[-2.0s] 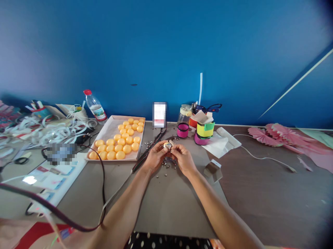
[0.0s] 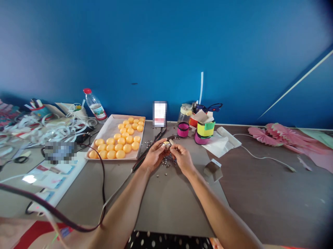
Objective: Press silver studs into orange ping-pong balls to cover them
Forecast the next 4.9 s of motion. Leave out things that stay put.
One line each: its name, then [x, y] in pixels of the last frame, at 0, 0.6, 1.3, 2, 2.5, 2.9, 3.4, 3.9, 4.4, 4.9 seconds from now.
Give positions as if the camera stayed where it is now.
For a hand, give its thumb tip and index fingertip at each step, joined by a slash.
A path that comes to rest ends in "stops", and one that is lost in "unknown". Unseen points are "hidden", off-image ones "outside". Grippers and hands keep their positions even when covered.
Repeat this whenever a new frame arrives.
left hand: [165, 146]/[167, 140] [168, 147]/[168, 141] [161, 143]/[161, 137] [161, 143]/[162, 138] [161, 143]/[162, 139] [161, 143]/[162, 139] [161, 143]/[162, 139] [165, 145]/[166, 141] stops
right hand: [170, 149]/[171, 150] [171, 150]/[172, 150] [172, 154]/[169, 153] [169, 153]/[167, 153] [170, 155]/[167, 156] [168, 156]/[167, 158] [170, 155]/[168, 157] [175, 148]/[175, 147] [172, 149]/[173, 150] [172, 149]/[174, 150]

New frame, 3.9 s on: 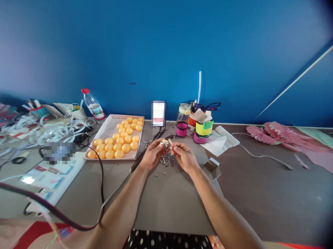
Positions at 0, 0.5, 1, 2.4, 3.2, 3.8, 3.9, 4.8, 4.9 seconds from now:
left hand: [163, 144]/[165, 140] [167, 147]/[166, 141] [168, 148]/[167, 142] [160, 143]/[163, 139] [162, 145]/[164, 139] [166, 147]/[167, 140] stops
right hand: [174, 147]/[174, 146] [171, 148]/[171, 149] [171, 149]/[173, 149] [168, 156]/[165, 155] [170, 149]/[169, 150] [169, 148]/[170, 151] [169, 149]/[170, 151] [170, 148]/[172, 149] [171, 147]/[172, 148]

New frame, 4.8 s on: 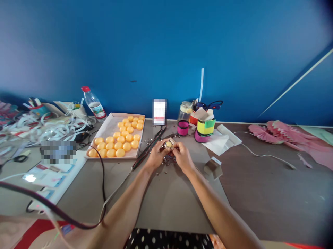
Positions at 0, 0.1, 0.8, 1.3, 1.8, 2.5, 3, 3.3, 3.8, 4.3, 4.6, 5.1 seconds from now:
orange ping-pong ball with silver studs: [169, 145] [168, 144] [161, 140] [162, 141] [166, 143] [168, 144] [164, 142] [162, 140] [158, 141] [157, 140] [160, 141] [162, 143]
left hand: [171, 148]/[170, 140] [170, 147]/[169, 139] [162, 141]/[163, 138] [164, 142]/[165, 138] [167, 145]/[167, 139] [170, 148]/[168, 140] [164, 143]/[165, 138] [160, 141]/[164, 137] [155, 138]/[162, 137] [152, 137]/[160, 139] [156, 138]/[160, 136] [159, 139]/[162, 135]
right hand: [171, 147]/[173, 148] [172, 146]/[173, 147] [170, 153]/[168, 155] [171, 147]/[170, 149] [170, 147]/[170, 149] [172, 147]/[173, 149] [174, 148]/[172, 146] [169, 156]/[168, 155] [173, 155]/[173, 157] [175, 153]/[173, 153] [171, 150]/[172, 151] [172, 148]/[172, 146]

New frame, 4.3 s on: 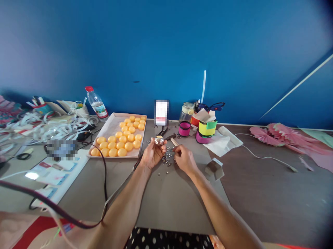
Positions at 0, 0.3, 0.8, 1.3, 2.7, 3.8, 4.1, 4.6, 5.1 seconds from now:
orange ping-pong ball with silver studs: [159, 140] [162, 141] [164, 143] [168, 146] [170, 147] [165, 144] [165, 144] [167, 145] [170, 147]
left hand: [154, 137]/[162, 140] [158, 138]/[162, 136] [161, 139]/[164, 135] [166, 141]/[170, 141] [168, 144]/[172, 143] [161, 139]/[165, 138] [162, 140]/[165, 137] [164, 141]/[167, 139] [168, 143]/[171, 141]
right hand: [177, 153]/[175, 153] [173, 150]/[174, 151] [174, 148]/[174, 147] [174, 147]/[175, 147] [174, 147]/[177, 149] [169, 156]/[169, 157] [171, 156]/[169, 159] [173, 149]/[174, 149] [175, 146]/[175, 147]

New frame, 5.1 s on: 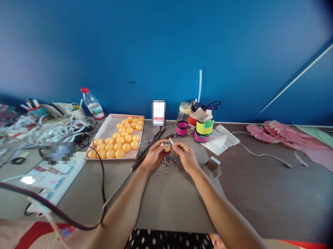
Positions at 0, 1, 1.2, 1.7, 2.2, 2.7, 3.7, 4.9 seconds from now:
orange ping-pong ball with silver studs: [168, 147] [168, 147] [163, 144] [163, 144] [167, 146] [168, 148] [170, 149] [151, 142]
left hand: [165, 144]/[168, 141] [165, 143]/[169, 142] [159, 140]/[164, 137] [159, 140]/[164, 137] [163, 143]/[167, 140] [168, 146]/[170, 142] [168, 146]/[171, 143] [145, 135]/[153, 139]
right hand: [172, 146]/[173, 147] [174, 145]/[174, 148] [171, 151]/[170, 149] [173, 153]/[170, 153] [172, 148]/[172, 146] [171, 149]/[172, 150] [173, 146]/[176, 149] [171, 150]/[174, 157]

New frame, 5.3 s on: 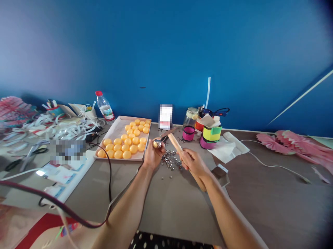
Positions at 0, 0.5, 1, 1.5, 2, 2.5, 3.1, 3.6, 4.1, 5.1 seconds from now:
small hammer with wooden handle: [178, 147] [173, 151] [181, 146] [172, 149] [170, 151] [176, 148] [179, 146] [171, 150] [177, 147] [184, 146]
left hand: [152, 138]/[159, 140] [151, 138]/[157, 142] [150, 138]/[158, 143] [144, 140]/[155, 142] [146, 140]/[157, 144] [145, 140]/[157, 143] [150, 138]/[158, 142] [150, 138]/[157, 144] [150, 138]/[156, 144] [158, 140]/[158, 138]
right hand: [182, 152]/[180, 157] [178, 155]/[178, 161] [182, 152]/[179, 157] [178, 155]/[177, 161] [177, 156]/[178, 162] [178, 154]/[176, 159] [182, 151]/[179, 156] [176, 155]/[178, 162] [178, 153]/[178, 160] [188, 153]/[189, 152]

